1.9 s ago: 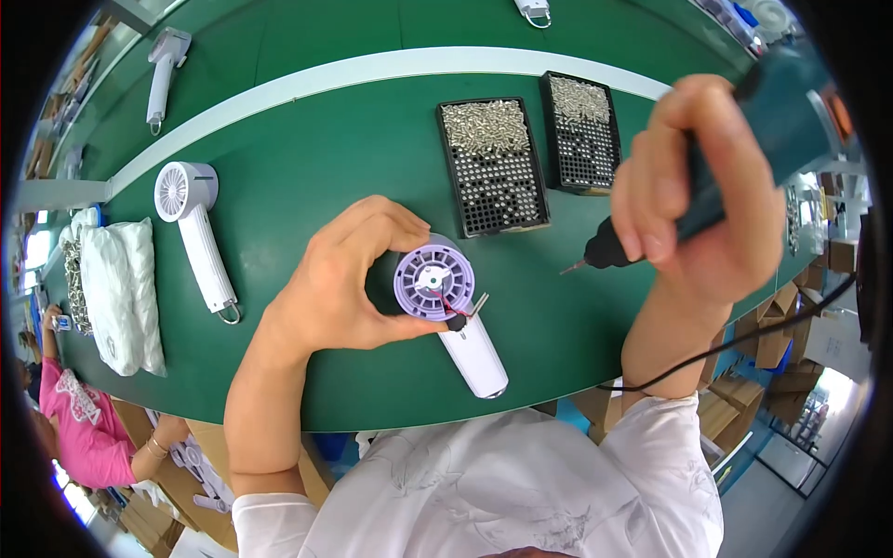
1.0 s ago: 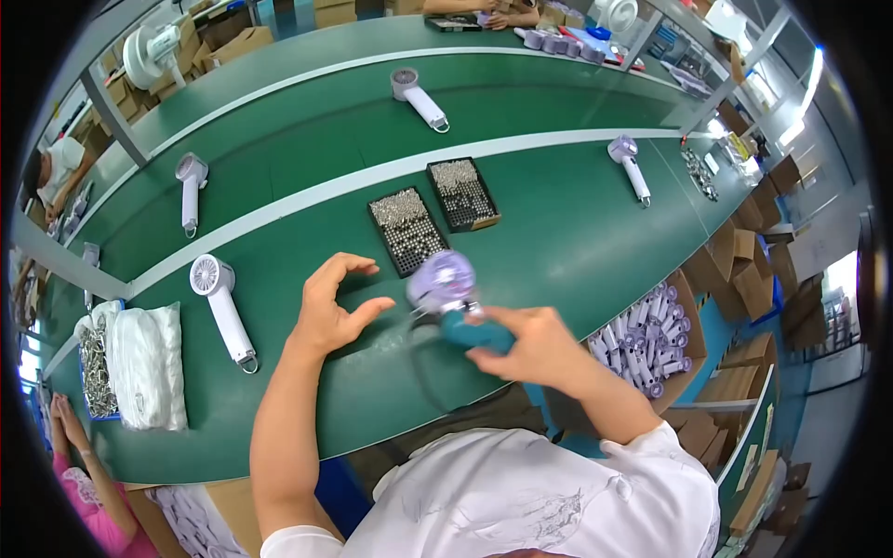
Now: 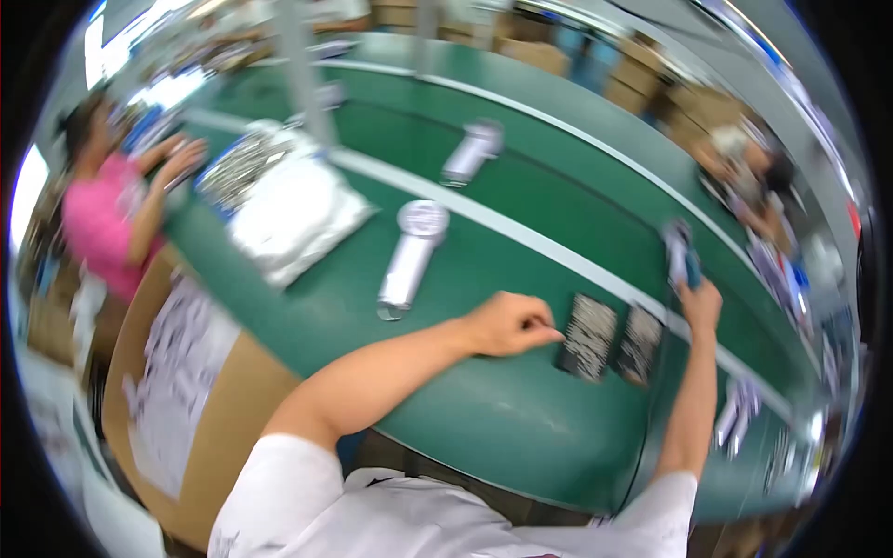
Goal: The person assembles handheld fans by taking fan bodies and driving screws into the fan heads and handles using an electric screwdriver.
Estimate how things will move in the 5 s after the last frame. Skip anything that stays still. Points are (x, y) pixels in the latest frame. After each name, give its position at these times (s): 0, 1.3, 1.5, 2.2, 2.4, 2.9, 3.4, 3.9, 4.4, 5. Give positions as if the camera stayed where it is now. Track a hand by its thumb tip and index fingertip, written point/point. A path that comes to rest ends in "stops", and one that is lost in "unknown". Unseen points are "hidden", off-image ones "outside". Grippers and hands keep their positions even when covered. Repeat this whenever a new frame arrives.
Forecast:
teal electric screwdriver: (694, 272) (555, 352) (689, 363) (666, 339) (663, 338) (654, 337) (649, 332) (642, 375) (628, 375) (640, 376)
lavender handheld fan: (678, 257) (532, 285) (527, 300) (525, 310) (527, 313) (529, 315) (528, 315) (528, 315) (528, 316) (528, 324)
left hand: (552, 339)/(544, 329) (544, 331)/(555, 331) (544, 332)/(540, 335) (533, 334)/(526, 345) (535, 339)/(526, 347) (537, 341)/(527, 348) (537, 338)/(527, 348) (539, 338)/(530, 349) (539, 339)/(531, 351) (539, 353)/(505, 366)
right hand: (682, 280)/(693, 281) (559, 366)/(586, 326) (637, 339)/(656, 321) (652, 309)/(637, 301) (645, 309)/(632, 301) (636, 306)/(625, 303) (610, 304)/(611, 312) (660, 358)/(627, 342) (610, 353)/(601, 345) (659, 361)/(626, 347)

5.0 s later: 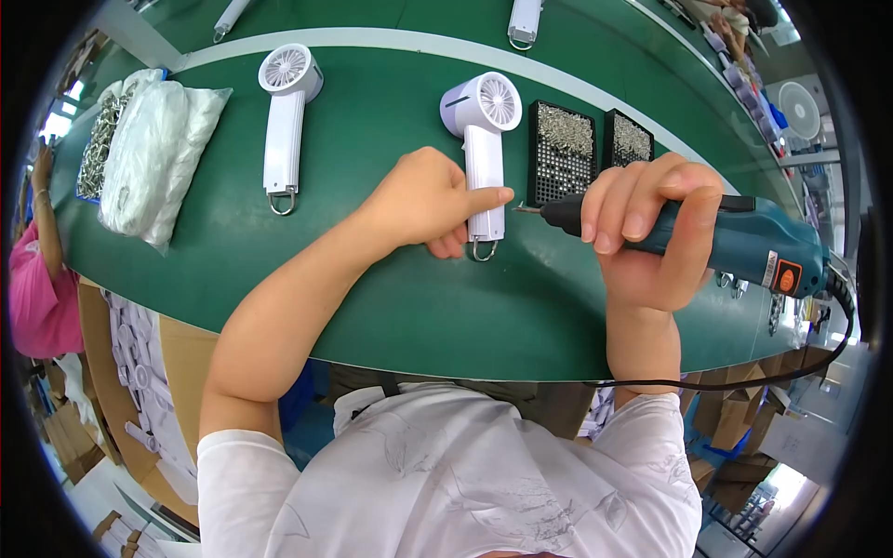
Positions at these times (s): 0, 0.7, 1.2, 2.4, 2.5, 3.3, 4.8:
teal electric screwdriver: (698, 234) (695, 226) (696, 231) (695, 244) (693, 246) (696, 274) (665, 262)
lavender handheld fan: (483, 156) (469, 148) (468, 150) (471, 153) (473, 154) (469, 142) (480, 139)
left hand: (508, 194)/(467, 221) (508, 233)/(522, 209) (506, 229)/(513, 215) (488, 188)/(441, 196) (491, 189)/(445, 195) (501, 167)/(489, 174) (507, 170)/(493, 175)
right hand: (721, 207)/(672, 182) (738, 193)/(687, 179) (745, 203)/(691, 184) (707, 213)/(658, 191) (706, 213)/(657, 191) (683, 248)/(638, 214) (559, 229)/(570, 222)

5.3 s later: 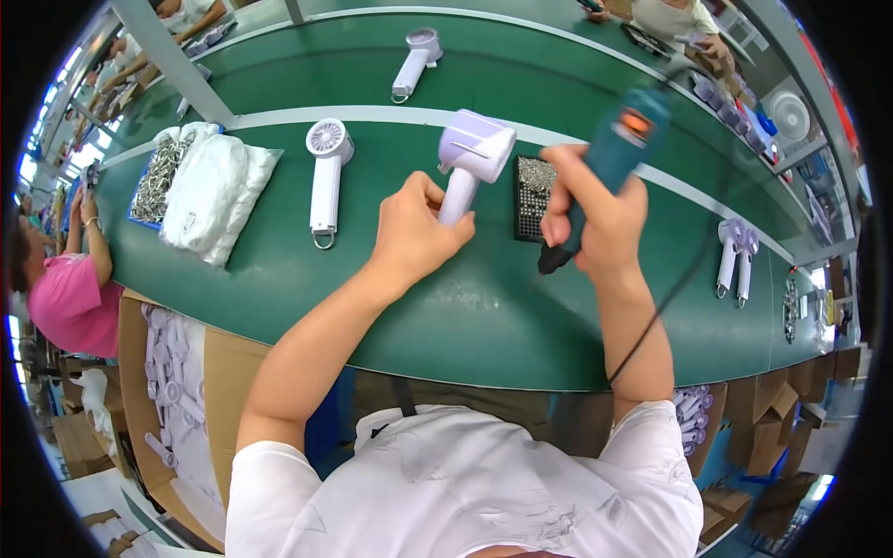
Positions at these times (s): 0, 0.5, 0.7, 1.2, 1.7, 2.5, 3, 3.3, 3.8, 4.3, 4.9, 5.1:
teal electric screwdriver: (603, 170) (508, 194) (509, 192) (650, 168) (628, 172) (618, 170) (635, 173) (593, 158) (576, 158) (571, 161) (518, 175) (520, 151)
lavender handheld fan: (466, 170) (453, 244) (464, 261) (476, 270) (481, 274) (481, 274) (490, 279) stops
left hand: (469, 221)/(438, 210) (456, 280)/(424, 259) (448, 260)/(430, 226) (465, 248)/(489, 202) (469, 257)/(487, 204) (471, 256)/(489, 202) (479, 258)/(500, 208) (482, 259)/(500, 209) (481, 259)/(498, 210) (481, 260)/(499, 210) (481, 252)/(482, 215) (479, 254)/(470, 224)
right hand: (559, 156)/(547, 161) (484, 210)/(495, 209) (484, 210)/(495, 208) (609, 140)/(599, 151) (586, 149)/(587, 155) (577, 153)/(573, 158) (628, 134)/(607, 136) (571, 120)/(546, 131) (548, 127)/(523, 141) (533, 135)/(515, 150) (455, 176)/(460, 182) (447, 167)/(458, 180)

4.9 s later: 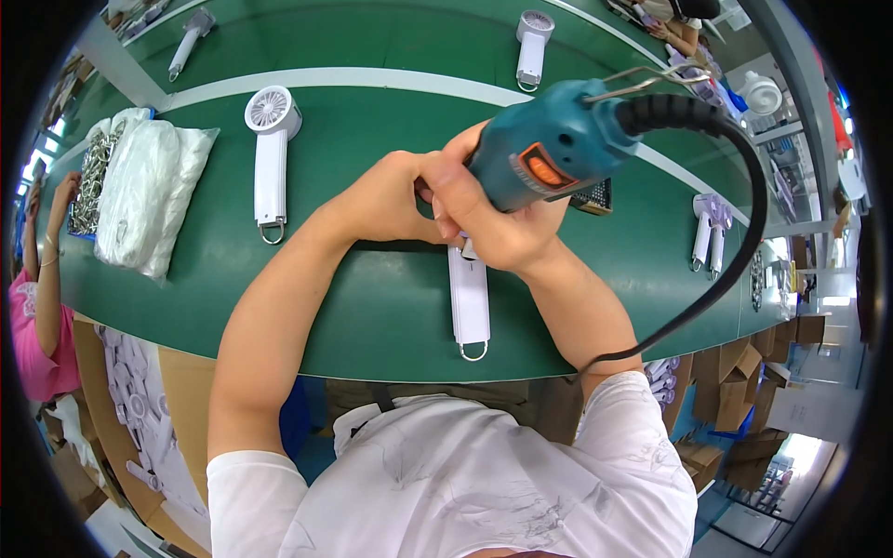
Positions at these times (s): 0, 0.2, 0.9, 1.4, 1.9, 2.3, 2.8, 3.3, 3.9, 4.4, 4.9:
teal electric screwdriver: (527, 156) (530, 127) (703, 180) (680, 156) (673, 156) (667, 146) (688, 167) (637, 177) (602, 150) (580, 128) (635, 142)
left hand: (459, 234)/(459, 191) (456, 236)/(445, 202) (458, 244)/(476, 184) (447, 247)/(466, 185) (446, 249)/(464, 183) (448, 246)/(466, 183) (468, 252)/(477, 193) stops
right hand: (447, 154)/(452, 162) (435, 142)/(448, 158) (662, 140)/(639, 133) (659, 121)/(650, 124) (652, 122)/(642, 124) (634, 115)/(632, 122) (680, 122)/(664, 119) (598, 131)/(579, 130) (528, 123)/(526, 131) (514, 113)/(517, 122) (594, 108)/(589, 115)

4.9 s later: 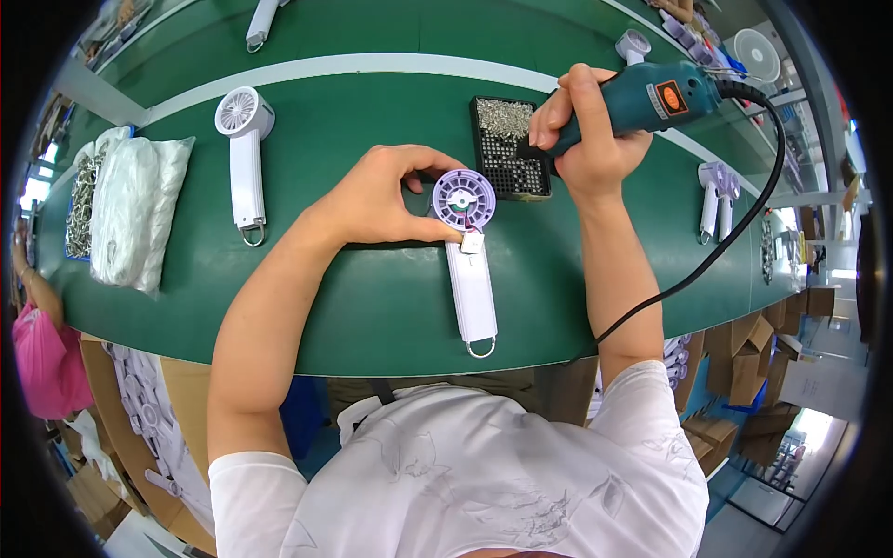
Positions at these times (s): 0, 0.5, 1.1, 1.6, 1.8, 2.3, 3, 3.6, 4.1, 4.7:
teal electric screwdriver: (625, 107) (619, 109) (612, 110) (602, 105) (620, 110) (659, 139) (640, 138) (589, 134) (530, 211) (619, 265)
lavender handheld fan: (469, 255) (469, 255) (469, 257) (469, 257) (470, 258) (470, 256) (469, 258) (467, 256) (465, 252) (636, 249)
left hand: (455, 238)/(461, 176) (457, 240)/(462, 176) (457, 241)/(462, 175) (456, 238)/(461, 175) (456, 239)/(461, 175) (456, 239)/(465, 175) (456, 240)/(464, 177) (452, 240)/(458, 177) (450, 226)/(456, 169) (465, 209)/(463, 168)

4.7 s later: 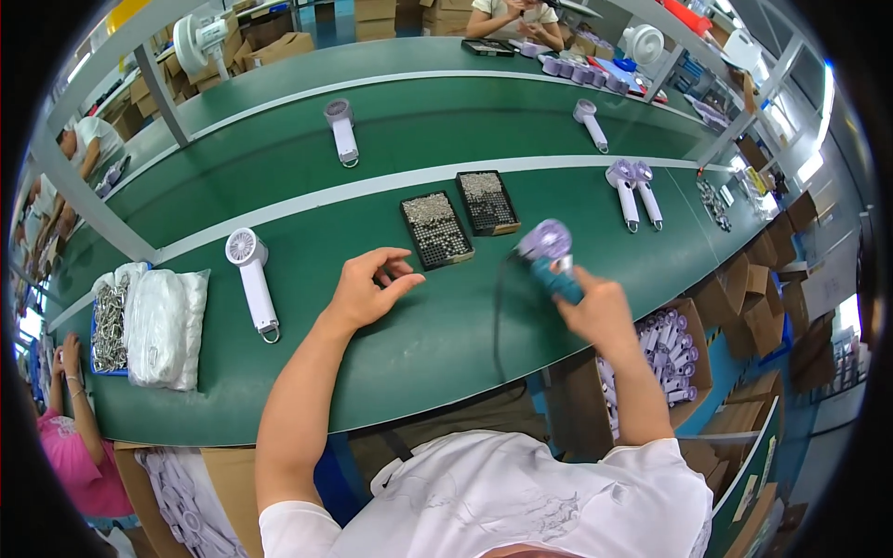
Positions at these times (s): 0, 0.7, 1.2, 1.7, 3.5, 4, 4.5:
teal electric screwdriver: (557, 280) (618, 109) (611, 131) (617, 99) (508, 163) (491, 168) (491, 170)
lavender handheld fan: (555, 259) (595, 185) stops
lavender handheld fan: (592, 126) (592, 126) (610, 120) (593, 94) (367, 252) stops
left hand: (419, 282)/(408, 254) (380, 273)/(381, 266) (402, 285)/(393, 271) (407, 267)/(393, 262) (397, 264)/(396, 278) stops
right hand: (561, 298)/(572, 278) (620, 122)/(630, 122) (618, 143)/(628, 137) (613, 115)/(618, 106) (484, 148)/(467, 156) (456, 170)/(447, 177) (451, 181)/(450, 191)

